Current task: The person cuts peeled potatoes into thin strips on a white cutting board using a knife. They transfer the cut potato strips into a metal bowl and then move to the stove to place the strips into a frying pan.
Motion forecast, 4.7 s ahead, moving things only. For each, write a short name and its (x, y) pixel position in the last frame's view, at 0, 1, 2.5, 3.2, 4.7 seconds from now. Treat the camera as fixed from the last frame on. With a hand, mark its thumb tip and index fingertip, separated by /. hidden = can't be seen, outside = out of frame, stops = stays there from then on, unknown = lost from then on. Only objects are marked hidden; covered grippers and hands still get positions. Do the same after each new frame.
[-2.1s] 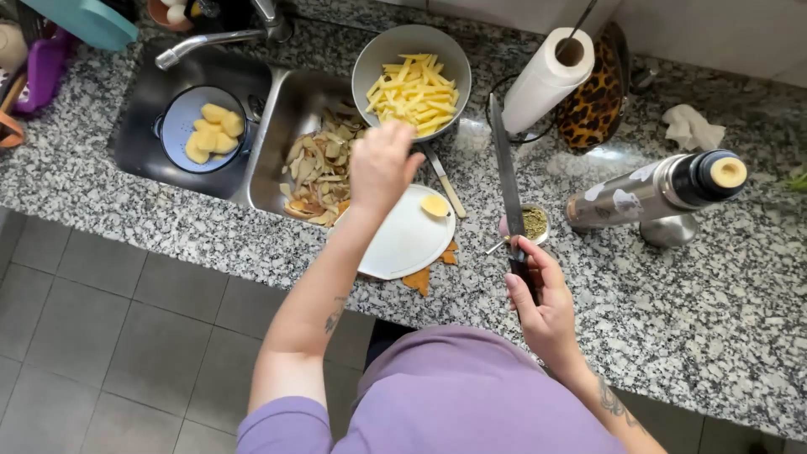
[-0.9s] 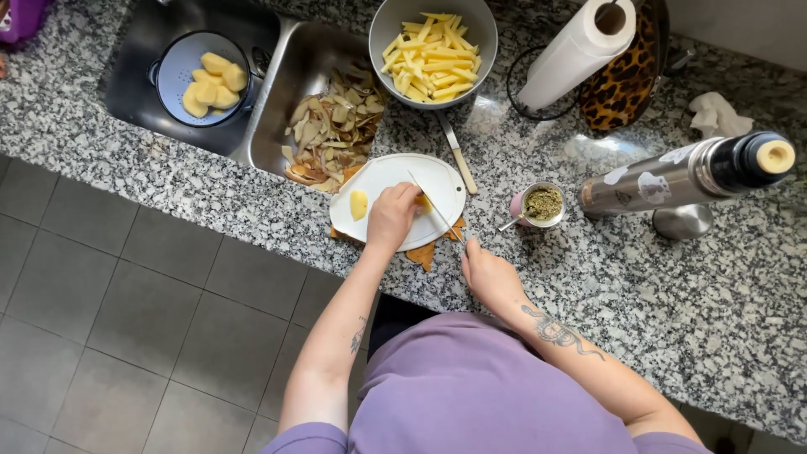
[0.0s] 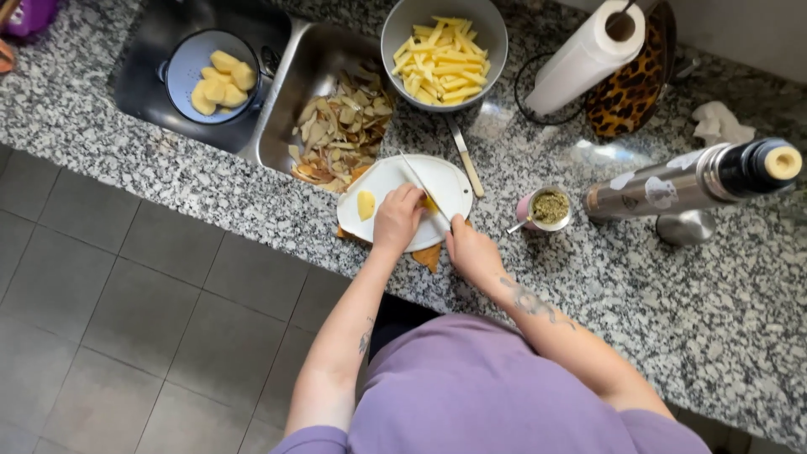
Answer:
large black-handled knife: (435, 207) (431, 200) (430, 146) (452, 122) (454, 220)
stack of potato slices: (427, 203) (427, 195) (434, 142) (448, 32) hidden
small potato piece: (366, 204) (366, 204) (366, 204) (366, 204) (421, 191)
left hand: (422, 211)/(422, 196) (424, 210)/(421, 202) (411, 199)/(413, 191) (463, 59)/(464, 40) (428, 203)/(419, 181)
right hand: (448, 232)/(455, 236) (440, 227)/(448, 225) (445, 203)/(455, 168) (449, 178)/(466, 150) (472, 258)/(474, 246)

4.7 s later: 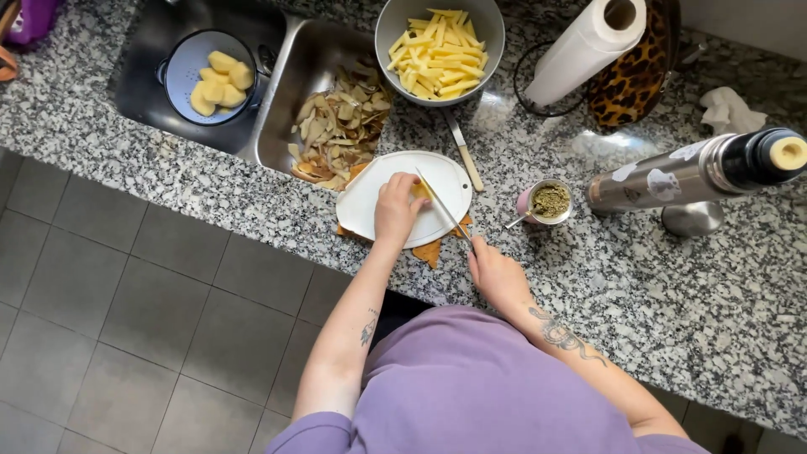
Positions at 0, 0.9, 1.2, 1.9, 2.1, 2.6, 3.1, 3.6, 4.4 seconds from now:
large black-handled knife: (453, 219) (450, 210) (449, 214) (447, 214) (437, 206) (439, 208) (432, 200) (421, 190) (428, 194)
small potato piece: (420, 190) hidden hidden (423, 192) (420, 189) (423, 192) (422, 193) (422, 193) (423, 172)
left hand: (427, 202)/(417, 181) (410, 185)/(401, 169) (407, 158)/(407, 158) (420, 195)/(417, 185) (418, 195)/(416, 185) (419, 195)/(416, 183) (416, 196)/(413, 188) (414, 199)/(412, 188) (410, 198)/(409, 193)
right hand: (472, 257)/(474, 244) (473, 242)/(466, 213) (475, 246)/(468, 215) (468, 251)/(475, 253) (453, 235)/(459, 235) (458, 236)/(464, 241) (449, 228)/(453, 231) (438, 215)/(443, 215) (452, 216)/(453, 196)

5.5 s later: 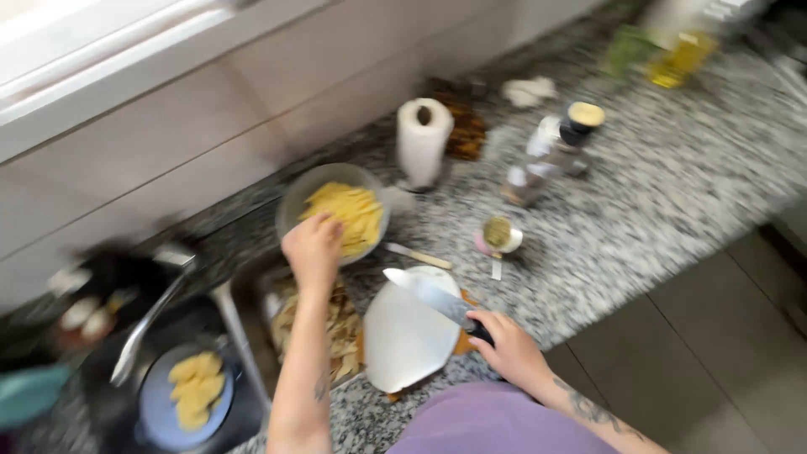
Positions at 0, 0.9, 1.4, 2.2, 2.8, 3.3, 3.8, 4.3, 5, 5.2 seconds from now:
large black-handled knife: (440, 300) (459, 292) (467, 295) (467, 295) (467, 295) (467, 295) (467, 295) (467, 295) (462, 288) (462, 300)
single potato strip: hidden (341, 219) (337, 211) outside outside outside hidden hidden hidden hidden
left hand: (339, 224)/(339, 225) (348, 223)/(343, 219) (327, 220)/(326, 222) outside outside outside outside outside (262, 433)/(252, 425) (213, 399)/(193, 396)
right hand: (473, 340)/(468, 316) (519, 320)/(516, 298) (681, 347)/(680, 333) outside outside outside (758, 354)/(749, 361) (577, 356)/(558, 344) (502, 313)/(493, 287) (493, 340)/(494, 314)

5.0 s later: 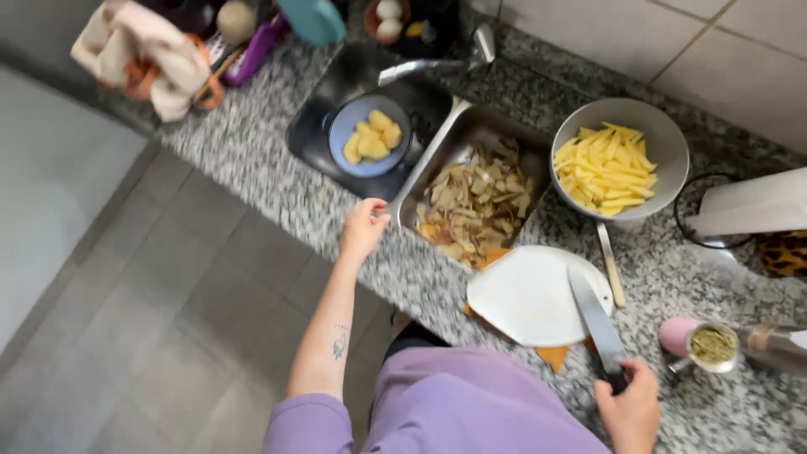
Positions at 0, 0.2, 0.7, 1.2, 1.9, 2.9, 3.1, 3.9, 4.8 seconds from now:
large black-handled knife: (600, 330) (593, 337) (546, 349) (566, 356) (601, 339) (579, 346) (586, 345) (575, 322) (585, 328)
peeled potato: (391, 135) (391, 135) (404, 141) (456, 193) (519, 270) (576, 332) (575, 322) stops
left hand: (385, 218)/(384, 206) (374, 161)/(368, 145) (405, 152)/(407, 138) (456, 209)/(459, 180) (529, 267)/(514, 254) (563, 345)/(561, 337) (566, 337)/(571, 316) stops
right hand: (604, 385)/(624, 363) (574, 387)/(603, 378) (511, 395)/(541, 393) (535, 389)/(554, 392) (591, 382)/(598, 392) (567, 390)/(576, 387) (566, 390)/(575, 389) (560, 358)/(563, 363) (570, 369)/(573, 375)

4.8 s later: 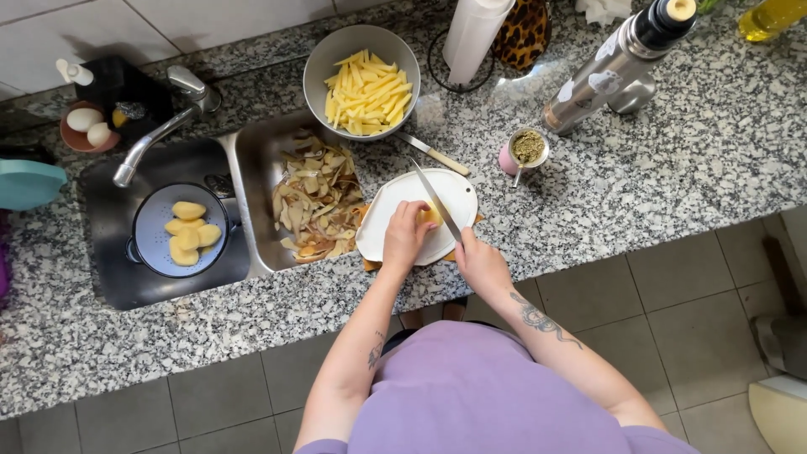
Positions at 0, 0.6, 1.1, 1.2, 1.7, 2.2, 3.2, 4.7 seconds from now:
right hand: (457, 247)/(464, 248) (444, 237)/(448, 230) (446, 235)/(452, 232) (444, 237)/(451, 232) (457, 236)/(459, 232) (451, 244)/(456, 246) (451, 235)/(453, 231) (445, 241)/(448, 237)

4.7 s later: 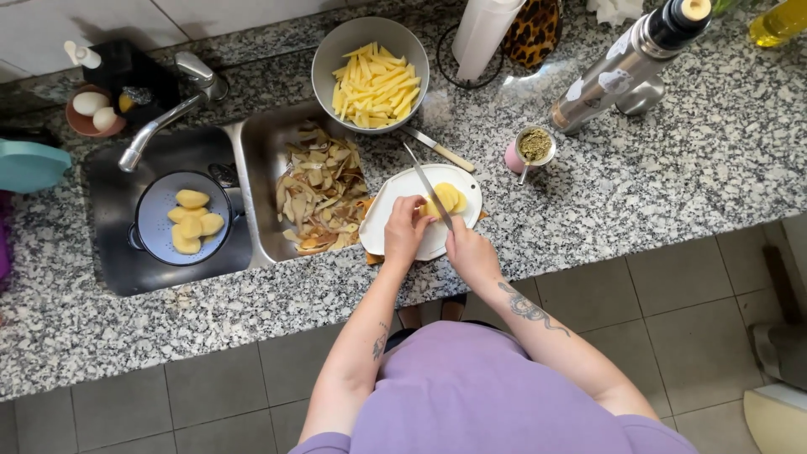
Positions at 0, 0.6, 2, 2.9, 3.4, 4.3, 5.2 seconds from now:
large black-handled knife: (436, 201) (429, 206) (506, 204) (514, 186) (525, 185) (503, 190) (462, 178)
white cutting board: (420, 212) (420, 212) (420, 212) (422, 187) stops
peeled potato: (440, 202) (443, 199) (443, 200) (441, 177) (450, 176) (433, 186) (440, 172)
left hand: (437, 217)/(424, 201) (430, 216)/(423, 202) (447, 223)/(430, 187) (450, 216)/(432, 204) (459, 190)/(454, 161) (444, 199)/(431, 170) (448, 180)/(429, 161)
right hand: (449, 235)/(452, 232) (445, 240)/(449, 241) (545, 223)/(537, 214) (543, 211)/(539, 203) (552, 211)/(550, 203) (533, 214)/(531, 205) (493, 206)/(492, 201)

